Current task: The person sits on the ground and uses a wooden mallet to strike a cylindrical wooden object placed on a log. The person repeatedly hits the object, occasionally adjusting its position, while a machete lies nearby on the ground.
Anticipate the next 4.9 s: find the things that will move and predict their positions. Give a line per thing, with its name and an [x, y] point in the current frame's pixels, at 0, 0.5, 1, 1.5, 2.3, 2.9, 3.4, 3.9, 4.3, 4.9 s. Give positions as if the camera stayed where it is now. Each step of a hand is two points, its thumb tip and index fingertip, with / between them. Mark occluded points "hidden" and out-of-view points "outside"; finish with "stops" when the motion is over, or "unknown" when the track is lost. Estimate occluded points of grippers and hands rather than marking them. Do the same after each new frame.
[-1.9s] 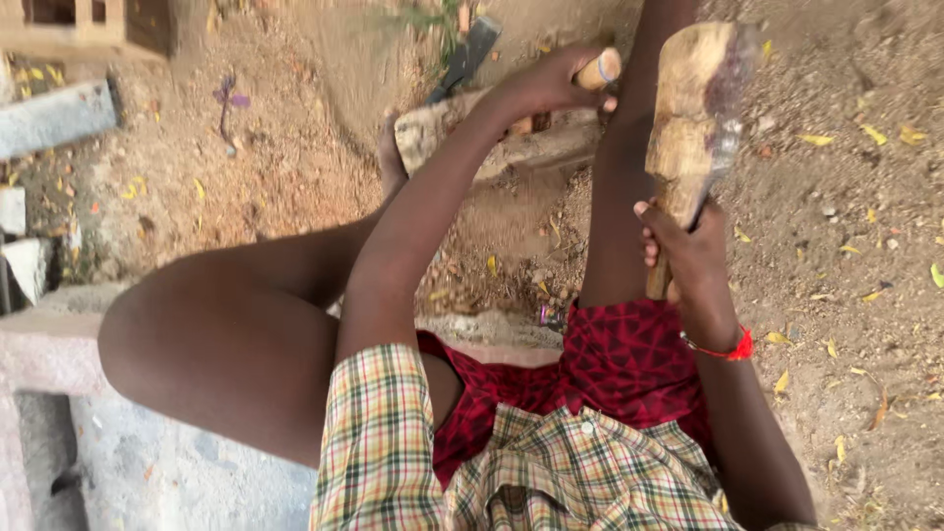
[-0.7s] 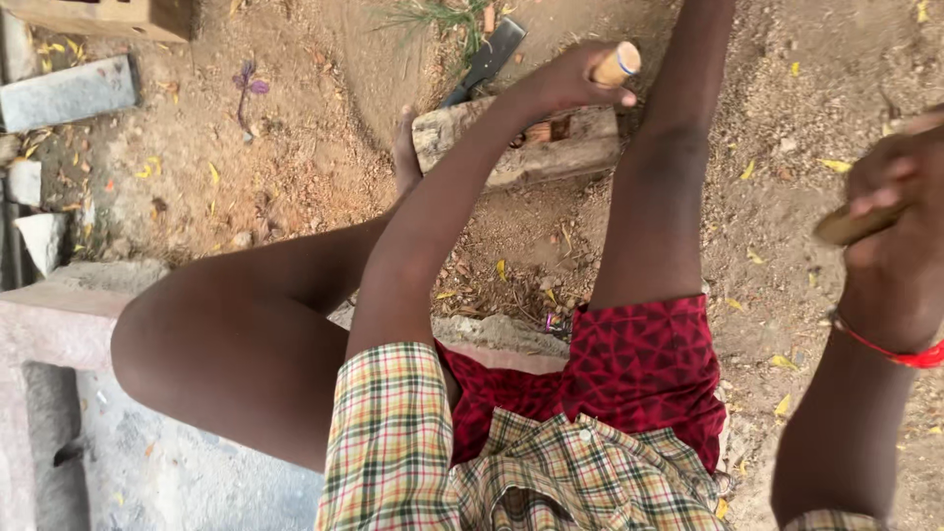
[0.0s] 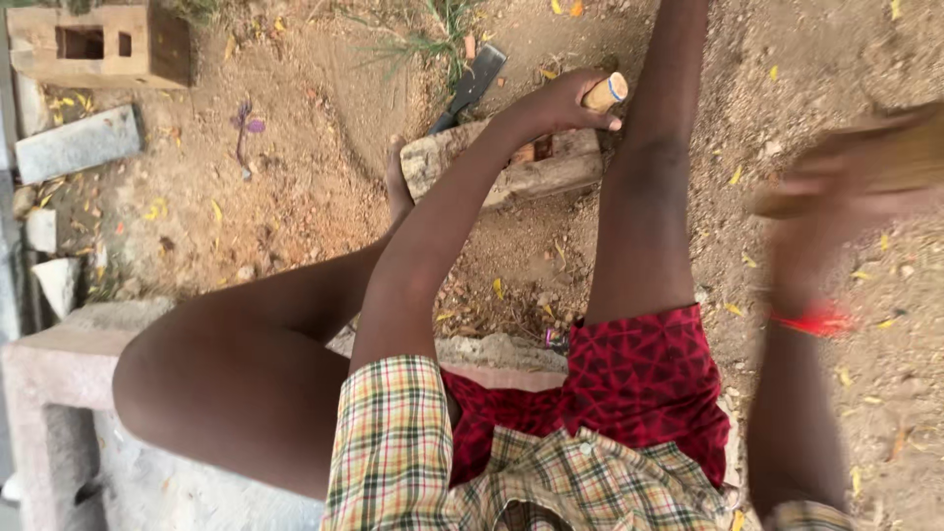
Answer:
wooden mallet: [885, 165] [878, 175] [874, 186] [674, 185] [692, 169] [685, 172] [691, 167] [694, 169] [698, 165] [679, 158]
chisel with round wooden handle: [602, 96] [596, 86] [568, 53] [499, 55] [544, 79] [528, 77] [523, 74] [551, 84] [563, 94] [591, 106]
left hand: [617, 125]/[614, 96] [608, 117]/[616, 85] [579, 81]/[578, 32] [541, 38]/[520, 23] [579, 82]/[559, 55] [543, 37]/[542, 46] [565, 68]/[550, 68] [587, 92]/[571, 74] [599, 106]/[580, 101] [614, 139]/[599, 116]
right hand: [737, 194]/[743, 194] [824, 166]/[812, 156] [838, 196]/[822, 190] [633, 242]/[639, 231] [645, 224]/[655, 228] [643, 221]/[651, 218] [652, 217]/[661, 215] [653, 221]/[660, 220] [642, 238]/[654, 232] [613, 222]/[631, 213]

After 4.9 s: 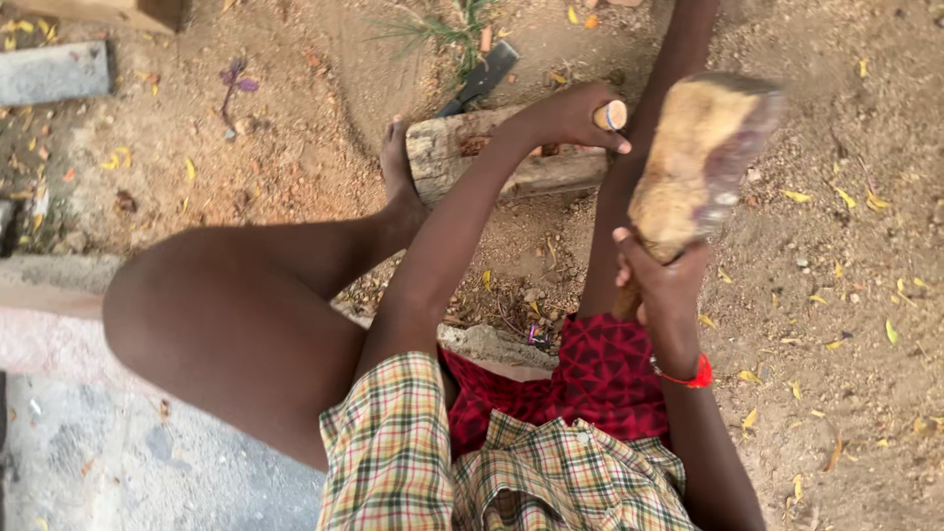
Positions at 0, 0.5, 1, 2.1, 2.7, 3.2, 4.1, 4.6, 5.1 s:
wooden mallet: [693, 177] [701, 185] [684, 188] [645, 220] [759, 223] [677, 224] [738, 173] [727, 150] [698, 172]
chisel with round wooden handle: [606, 117] [595, 112] [603, 117] hidden [626, 126] [624, 129] [586, 98] [582, 110] [580, 116]
left hand: [626, 152]/[612, 128] [628, 140]/[600, 127] [633, 146]/[608, 132] [618, 199]/[630, 169] [639, 168]/[620, 147] [637, 173]/[621, 146] [600, 134]/[607, 106] [593, 144]/[605, 115] [594, 144]/[602, 113]
right hand: [622, 232]/[639, 225] [631, 236]/[643, 231] [621, 240]/[629, 234] [631, 260]/[629, 254] [685, 266]/[693, 265] [618, 272]/[622, 265] [649, 259]/[655, 246] [666, 235]/[694, 209] [659, 244]/[661, 229]

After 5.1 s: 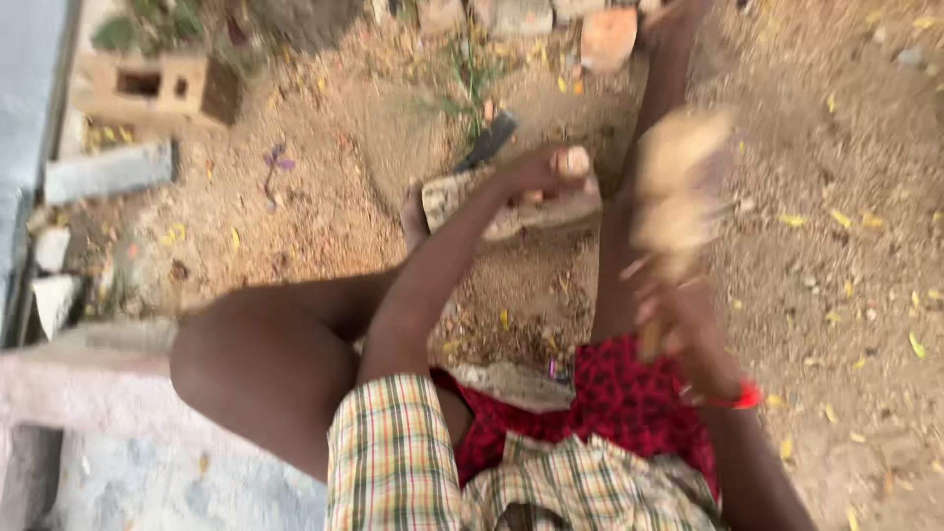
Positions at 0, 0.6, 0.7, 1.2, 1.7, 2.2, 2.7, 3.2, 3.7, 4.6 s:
wooden mallet: [679, 204] [680, 155] [868, 155] [832, 145] [712, 186] [715, 194] [664, 224] [625, 203] [613, 214] [606, 184]
chisel with round wooden handle: [569, 164] [569, 160] [562, 161] [555, 165] [570, 161] [595, 155] [587, 173] [579, 171] [570, 164] [583, 157]
right hand: [651, 272]/[653, 258] [676, 261]/[663, 253] [770, 236]/[769, 197] [759, 218]/[745, 206] [672, 263]/[683, 233] [628, 258]/[624, 244] [664, 233]/[662, 219] [626, 264]/[616, 255] [606, 257]/[604, 259] [624, 268]/[610, 232]

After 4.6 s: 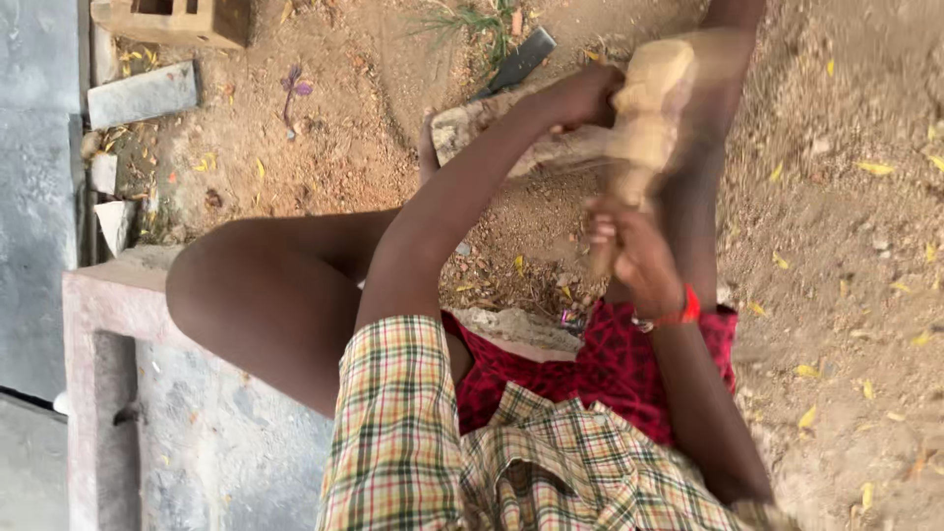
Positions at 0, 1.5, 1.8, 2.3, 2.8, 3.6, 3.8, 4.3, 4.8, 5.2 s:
wooden mallet: [643, 133] [630, 144] [736, 135] [688, 149] [700, 138] [774, 139] [803, 127] [795, 124] [794, 123] [816, 137]
chisel with round wooden handle: [621, 100] [593, 92] [531, 84] [489, 34] [525, 72] [535, 60] [520, 110] [564, 92] [557, 99] [543, 97]
short log with carved slot: [525, 136] [525, 136] [525, 136] [525, 136] [525, 136] [540, 162] [565, 164] stops
left hand: [623, 126]/[631, 112] [603, 121]/[611, 107] [548, 111]/[553, 88] [520, 25]/[518, 20] [555, 60]/[545, 30] [569, 49]/[560, 37] [546, 75]/[533, 57] [577, 117]/[587, 63] [596, 101]/[582, 76] [580, 89]/[565, 97]
right hand: [657, 231]/[645, 188] [597, 211]/[602, 204] [656, 205]/[666, 202] [646, 202]/[658, 205] [665, 185]/[673, 191] [721, 193]/[730, 202] [739, 185]/[748, 183] [736, 184]/[747, 181] [738, 181]/[750, 177] [746, 197]/[757, 199]

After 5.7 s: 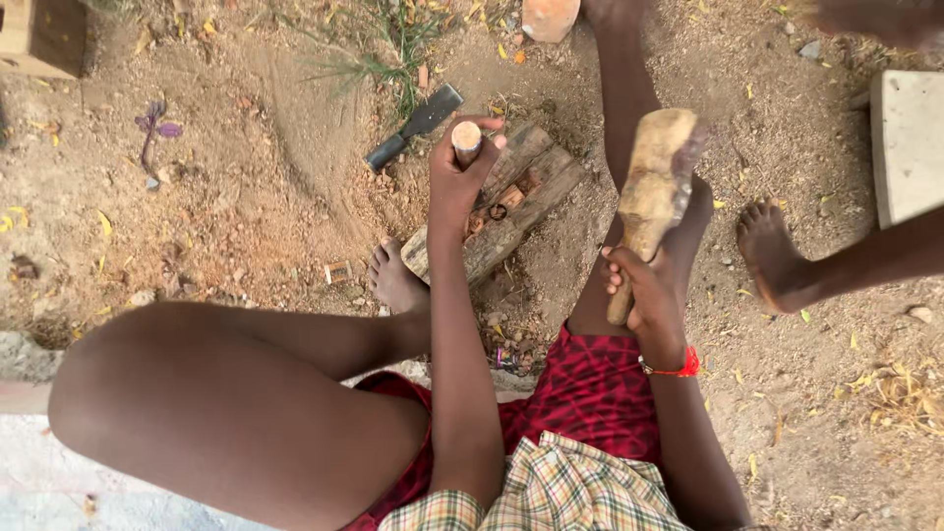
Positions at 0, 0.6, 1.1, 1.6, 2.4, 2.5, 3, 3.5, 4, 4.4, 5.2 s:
wooden mallet: [655, 195] [628, 192] [623, 198] [563, 198] [550, 170] [548, 176] [505, 223] [492, 224] [500, 237] [629, 146] [592, 269]
chisel with round wooden handle: [466, 148] [458, 150] [447, 151] [477, 164] [469, 179] [467, 179] [463, 187] [473, 184] [482, 180] [489, 178] [455, 201]
left hand: [501, 141]/[496, 127] [488, 140]/[483, 134] [475, 136]/[468, 136] [505, 165]/[496, 130] [504, 177]/[503, 163] [502, 175]/[499, 168] [500, 181]/[499, 170] [510, 177]/[492, 149] [514, 183]/[505, 167] [517, 188]/[509, 169] [488, 201]/[480, 199]
right hand: [611, 254]/[618, 245] [591, 254]/[603, 236] [590, 262]/[603, 238] [549, 300]/[561, 274] [540, 269]/[549, 240] [543, 274]/[555, 246] [518, 296]/[523, 277] [508, 302]/[513, 271] [508, 304]/[517, 279] [540, 288]/[552, 274] [569, 318]/[577, 322]

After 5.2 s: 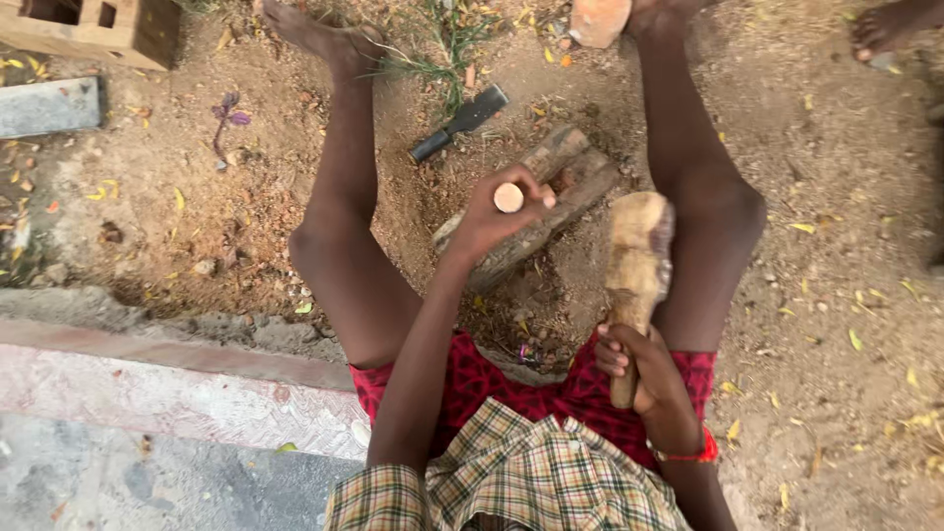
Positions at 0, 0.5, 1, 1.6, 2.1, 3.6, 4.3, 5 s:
wooden mallet: [637, 280] [640, 268] [637, 256] [636, 254] [635, 259] [703, 145] [694, 122] [561, 205]
chisel with round wooden handle: [507, 199] [526, 153] [479, 147] [499, 154] [502, 158] [545, 156] [536, 160] hidden
left hand: [539, 202]/[532, 200] [561, 152]/[555, 136] [511, 125]/[501, 145] [536, 141]/[509, 163] [539, 150]/[518, 171] [575, 172]/[568, 148] [570, 166]/[559, 162] [570, 170]/[564, 142]
right hand: [608, 328]/[616, 332] [618, 315]/[622, 319] [619, 294]/[628, 299] [619, 288]/[632, 298] [621, 294]/[627, 296] [623, 247]/[636, 229] [605, 224]/[623, 191] [552, 270]/[554, 246]

